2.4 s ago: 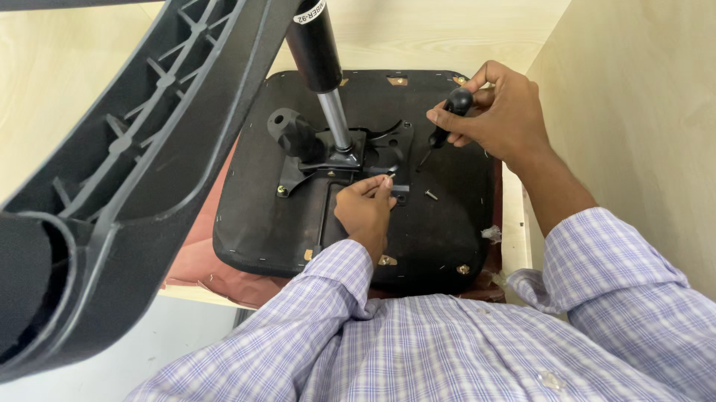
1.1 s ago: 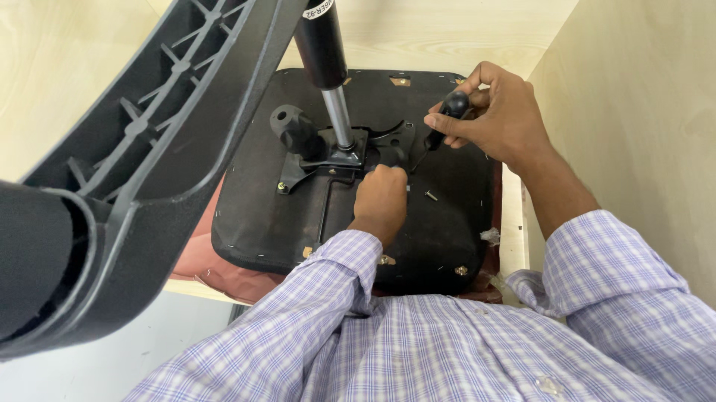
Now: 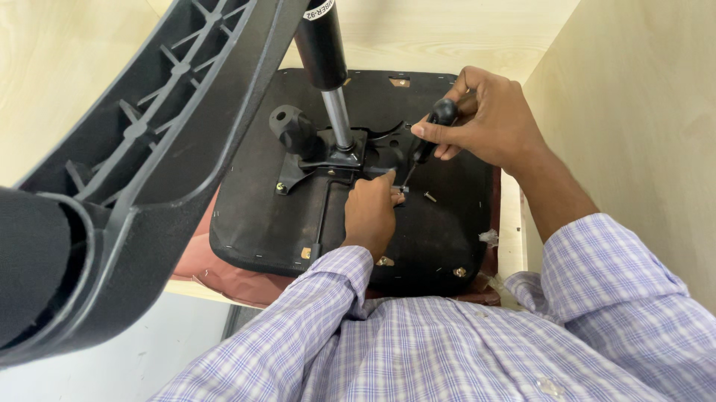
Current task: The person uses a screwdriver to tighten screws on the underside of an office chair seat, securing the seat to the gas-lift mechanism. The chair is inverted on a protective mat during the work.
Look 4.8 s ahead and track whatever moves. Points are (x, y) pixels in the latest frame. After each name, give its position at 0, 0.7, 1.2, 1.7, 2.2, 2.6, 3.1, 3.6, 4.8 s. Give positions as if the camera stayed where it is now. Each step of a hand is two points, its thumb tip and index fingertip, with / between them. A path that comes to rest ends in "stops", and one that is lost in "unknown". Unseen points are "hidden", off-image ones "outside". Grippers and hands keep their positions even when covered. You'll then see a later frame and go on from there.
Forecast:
black-handled screwdriver: (426, 143) (415, 142) (414, 149) (419, 143) (418, 146) (417, 149) (417, 147) (413, 154) (417, 142)
left hand: (389, 192)/(390, 169) (391, 193)/(397, 188) (400, 195)/(394, 187) (399, 194)/(393, 178) (398, 191)/(394, 175) (400, 192)/(396, 183) (397, 192)/(394, 196) (404, 200)/(393, 175) (387, 205)/(396, 194)
right hand: (420, 125)/(451, 110) (412, 134)/(398, 103) (413, 145)/(419, 107) (421, 130)/(428, 97) (424, 142)/(425, 105) (422, 144)/(420, 105) (422, 141)/(418, 105) (416, 147)/(414, 114) (419, 135)/(419, 101)

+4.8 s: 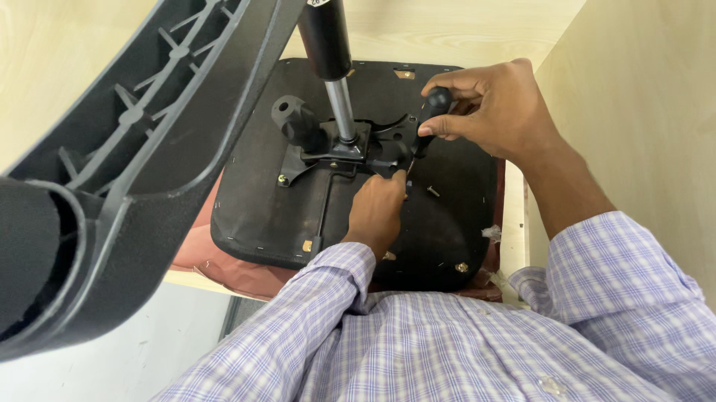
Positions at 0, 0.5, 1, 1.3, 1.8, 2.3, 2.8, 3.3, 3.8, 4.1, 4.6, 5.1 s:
black-handled screwdriver: (424, 136) (435, 124) (429, 134) (426, 137) (428, 134) (423, 141) (416, 143) (417, 147) (418, 150) (414, 147) (420, 149) (461, 102)
left hand: (389, 199)/(399, 189) (390, 201)/(392, 194) (383, 196)/(394, 187) (390, 190)/(398, 174) (390, 188)/(389, 157) (391, 186)/(388, 163) (399, 188)/(389, 159) (408, 190)/(390, 163) (411, 195)/(388, 165) (401, 194)/(387, 159) (400, 197)/(387, 152) (394, 194)/(390, 170)
right hand: (427, 128)/(428, 94) (442, 112)/(447, 80) (438, 123)/(439, 90) (434, 126)/(432, 93) (435, 124)/(437, 91) (421, 132)/(432, 94) (403, 135)/(413, 113) (413, 142)/(414, 122) (400, 137)/(442, 124) (409, 144)/(408, 126) (413, 138)/(439, 106) (487, 64)/(501, 70)

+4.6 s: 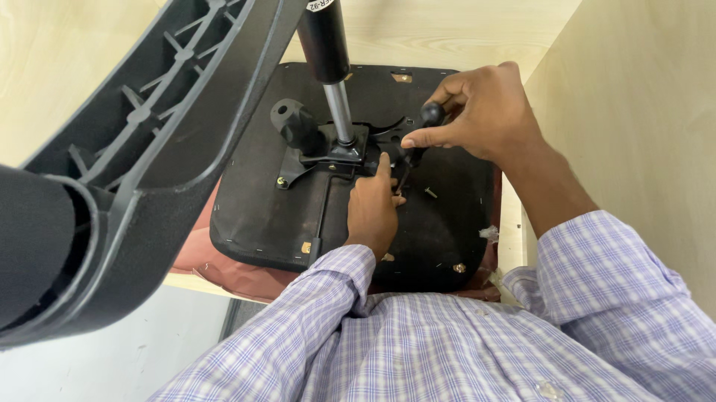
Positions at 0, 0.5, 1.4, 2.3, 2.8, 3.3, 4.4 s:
black-handled screwdriver: (416, 151) (456, 105) (400, 160) (256, 129) (258, 67) (256, 84) (261, 84)
small metal screw: hidden (395, 195) (395, 216) hidden hidden hidden hidden
left hand: (397, 199)/(384, 154) (391, 196)/(387, 173) (353, 222)/(338, 208) (253, 165)/(260, 166) (249, 147)/(255, 130) (263, 145)/(269, 118) (265, 148)/(273, 118)
right hand: (410, 140)/(434, 109) (481, 68)/(495, 74) (428, 127)/(428, 122) (257, 105)/(271, 99) (252, 43)/(271, 36) (246, 65)/(266, 56) (250, 65)/(271, 62)

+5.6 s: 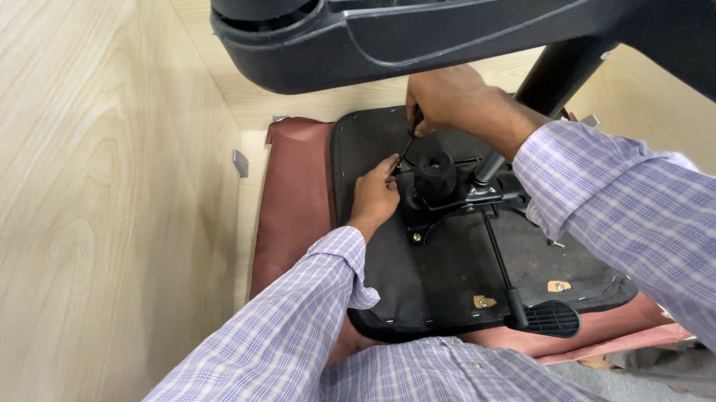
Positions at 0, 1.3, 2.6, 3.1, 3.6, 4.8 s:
black-handled screwdriver: (414, 128) (408, 133) (409, 130) (400, 132) (414, 117) (411, 120)
right hand: (417, 137)/(413, 120) (408, 138)/(418, 117) (397, 113)/(406, 106) (389, 56)/(393, 98) (410, 51)/(420, 82) (407, 52)/(427, 81)

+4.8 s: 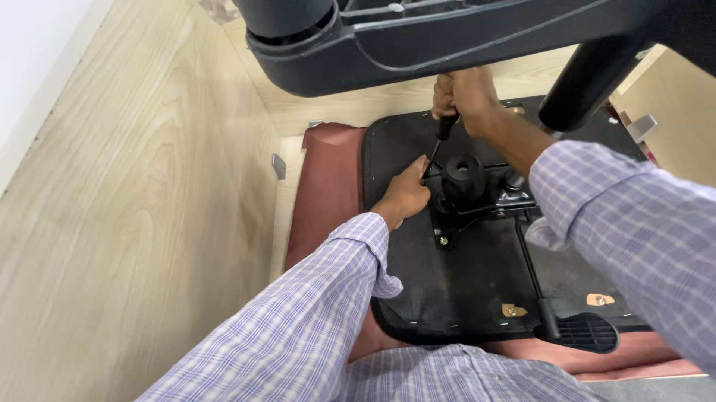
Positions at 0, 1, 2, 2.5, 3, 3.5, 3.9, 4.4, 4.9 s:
black-handled screwdriver: (445, 127) (462, 96) (603, 263) (657, 224) (660, 231) (672, 225) (685, 234) (715, 226) outside
small metal screw: hidden hidden hidden (577, 245) (577, 245) (577, 245) (570, 236) (562, 224) hidden
left hand: (419, 196)/(422, 157) (454, 200)/(444, 164) (476, 198)/(445, 168) (514, 251)/(467, 223) (478, 221)/(462, 214) (540, 235)/(523, 206) (571, 253)/(560, 236) (552, 224)/(555, 217) (563, 227)/(570, 221)
right hand: (443, 60)/(463, 88) (478, 23)/(481, 68) outside outside outside outside outside outside outside

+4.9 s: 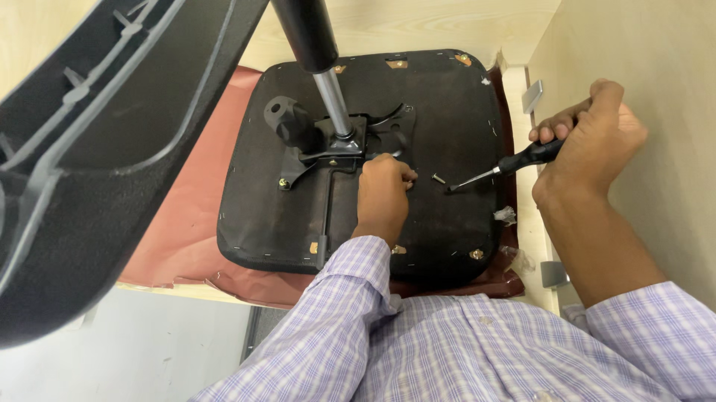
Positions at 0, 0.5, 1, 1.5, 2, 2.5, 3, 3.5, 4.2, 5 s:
black-handled screwdriver: (512, 163) (508, 152) (498, 132) (452, 119) (436, 131) (430, 130) (429, 130) (427, 134) (428, 128) (432, 129)
left hand: (404, 179)/(412, 174) (409, 179)/(404, 174) (405, 179)/(400, 172) (409, 179)/(396, 162) stops
right hand: (598, 84)/(588, 124) (596, 71)/(586, 114) (591, 37)/(579, 81) (500, 22)/(503, 60) (455, 32)/(456, 85) (446, 28)/(448, 84) (444, 24)/(443, 83) (441, 26)/(440, 87) (443, 23)/(443, 86) (460, 22)/(456, 80)

